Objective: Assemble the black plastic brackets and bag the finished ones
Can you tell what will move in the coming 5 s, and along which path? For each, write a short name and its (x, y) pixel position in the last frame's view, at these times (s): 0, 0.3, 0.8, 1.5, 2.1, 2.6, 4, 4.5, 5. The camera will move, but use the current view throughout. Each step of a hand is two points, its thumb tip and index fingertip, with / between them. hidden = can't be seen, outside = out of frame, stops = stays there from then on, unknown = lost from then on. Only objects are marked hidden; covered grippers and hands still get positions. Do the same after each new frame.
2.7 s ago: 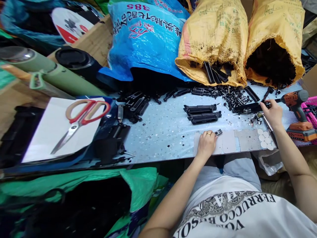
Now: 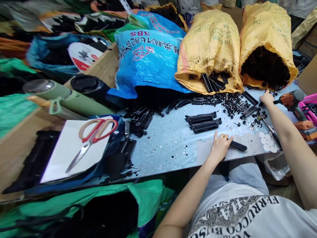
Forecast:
black plastic channel bracket: (238, 145) (232, 142) (223, 145) (235, 138) (230, 140) (231, 140) (239, 142) (242, 172) (232, 159)
black plastic clamp bar: hidden (252, 100) (244, 147) (248, 142) (245, 143) (244, 142) (248, 143) (259, 174) hidden
left hand: (226, 142)/(232, 138) (228, 145)/(229, 138) (242, 153)/(237, 140) (240, 122)/(241, 122) (217, 140)/(218, 137) (225, 148)/(227, 140) (239, 150)/(237, 141) (234, 163)/(233, 167) (237, 173)/(231, 147)
right hand: (263, 95)/(268, 91) (255, 111)/(254, 106) (247, 149)/(250, 145) (248, 125)/(244, 123) (243, 137)/(240, 137) (245, 141)/(240, 137) (248, 148)/(251, 139) (262, 171)/(259, 164) (225, 137)/(222, 129)

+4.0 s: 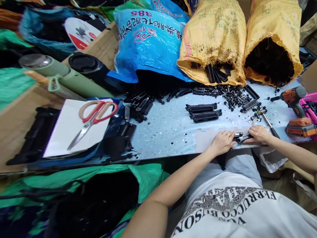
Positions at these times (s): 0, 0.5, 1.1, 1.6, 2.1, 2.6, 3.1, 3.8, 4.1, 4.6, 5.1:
black plastic channel bracket: (237, 136) (238, 162) (231, 149) (197, 96) stops
black plastic clamp bar: (245, 138) (253, 166) hidden hidden hidden hidden hidden hidden hidden hidden hidden
black plastic channel bracket: (249, 105) (249, 105) (249, 105) (242, 104) (227, 122) (224, 131) (229, 129) (230, 123) (227, 126) (224, 131) (225, 135)
black ball-end arm: hidden hidden hidden hidden (183, 95) (217, 119) (217, 125) (220, 126) (220, 124) (219, 138) (219, 143)
left hand: (236, 143)/(234, 135) (231, 152)/(229, 157) (233, 163)/(229, 138) (190, 96)/(189, 91) (184, 95)/(182, 97) (216, 120)/(215, 115) (221, 128)/(219, 122) (222, 127)/(223, 120) (221, 125)/(222, 116) (214, 131)/(210, 126) (219, 137)/(220, 130)
right hand: (244, 142)/(248, 134) (257, 161)/(255, 156) (224, 129)/(221, 121) (244, 107)/(242, 102) (228, 126)/(225, 117) (225, 138)/(222, 127) (225, 121)/(223, 116) (226, 128)/(222, 117) (224, 127)/(222, 114) (241, 99)/(243, 93) (268, 87)/(272, 85)

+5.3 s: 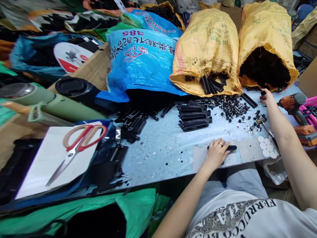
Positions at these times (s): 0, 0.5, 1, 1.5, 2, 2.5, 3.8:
black plastic channel bracket: (228, 148) (220, 151) (220, 152) (218, 153) (218, 153) (217, 154) (228, 148)
black plastic clamp bar: (263, 95) (242, 148) (240, 154) (240, 156) (238, 156) (237, 153) (253, 151)
left hand: (228, 151)/(231, 144) (229, 151)/(231, 145) (237, 156)/(233, 146) (238, 165)/(233, 147) (238, 165)/(231, 147) (236, 159)/(230, 145) (212, 137)/(214, 141)
right hand: (263, 91)/(263, 92) (247, 150)/(245, 143) (243, 157)/(242, 151) (243, 159)/(243, 153) (243, 158)/(243, 153) (242, 153)/(243, 150) (250, 130)/(246, 129)

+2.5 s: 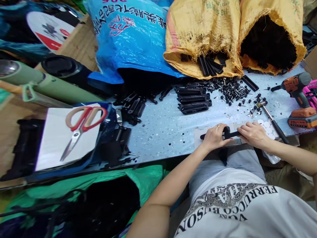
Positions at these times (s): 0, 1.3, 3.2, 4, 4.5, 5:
black plastic channel bracket: (215, 136) (226, 130) hidden (224, 132) (228, 133) (227, 132)
black plastic clamp bar: (234, 134) (250, 132) (250, 132) (250, 132) (256, 134) (246, 130)
left hand: (233, 140)/(228, 127) (209, 119)/(211, 124) unknown
right hand: (239, 134)/(240, 132) (248, 113)/(244, 112) (218, 123)/(198, 131) (218, 132)/(212, 130) (233, 137)/(226, 130) (243, 135)/(238, 128)

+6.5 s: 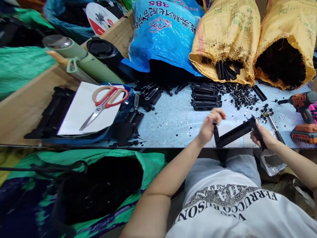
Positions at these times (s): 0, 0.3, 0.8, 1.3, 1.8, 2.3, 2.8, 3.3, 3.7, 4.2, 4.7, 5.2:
black plastic channel bracket: (236, 134) (241, 121) (238, 121) (236, 125) (239, 127) (238, 131) (241, 136) (240, 134) (237, 125) (237, 126) (234, 129) (233, 126)
black ball-end arm: (216, 134) (224, 115) (221, 112) (220, 115) (221, 120) (227, 121) (227, 122) (227, 123) (226, 124) (225, 125) (222, 128) (220, 124)
black plastic clamp bar: (259, 134) (262, 130) (258, 132) (256, 134) (260, 131) (260, 121) stops
left hand: (213, 116)/(224, 127) (217, 114)/(226, 110) (223, 116)/(222, 106) (221, 117)/(219, 107) (220, 122)/(223, 116) (226, 127)/(225, 120) (231, 130)/(231, 128) (231, 129)/(229, 126) (225, 126)/(227, 120) (222, 126)/(227, 122) (220, 128)/(225, 125) (215, 124)/(220, 121)
right hand: (257, 123)/(254, 138) (259, 120)/(260, 135) (257, 122)/(257, 136) (257, 124)/(254, 138) (262, 128)/(256, 136) (234, 121)/(237, 116) (229, 119)/(230, 120) (233, 116)/(236, 111) (239, 131)/(237, 123) (242, 130)/(240, 123) (240, 132)/(240, 129) (238, 130)/(239, 128)

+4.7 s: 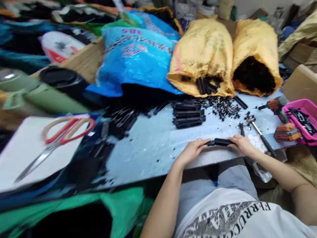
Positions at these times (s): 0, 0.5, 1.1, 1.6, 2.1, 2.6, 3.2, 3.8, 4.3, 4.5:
black plastic channel bracket: (223, 142) (221, 140) (224, 135) (222, 136) stops
black ball-end arm: (210, 143) (207, 140) (206, 139) (212, 144) (212, 146) (216, 152) (217, 152) (216, 154) (215, 155) (219, 150)
left hand: (207, 145)/(212, 140) (202, 142)/(206, 137) (208, 138)/(213, 135) (212, 139)/(216, 139) (214, 141)/(218, 144) (220, 146)/(223, 149) (220, 146)/(222, 152) (220, 147)/(224, 151) (219, 150)/(224, 153) (223, 154)/(227, 149)
right hand: (229, 145)/(228, 141) (226, 143)/(227, 140) (224, 140)/(222, 134) (215, 144)/(216, 140) (217, 150)/(222, 149) (222, 146)/(227, 147) stops

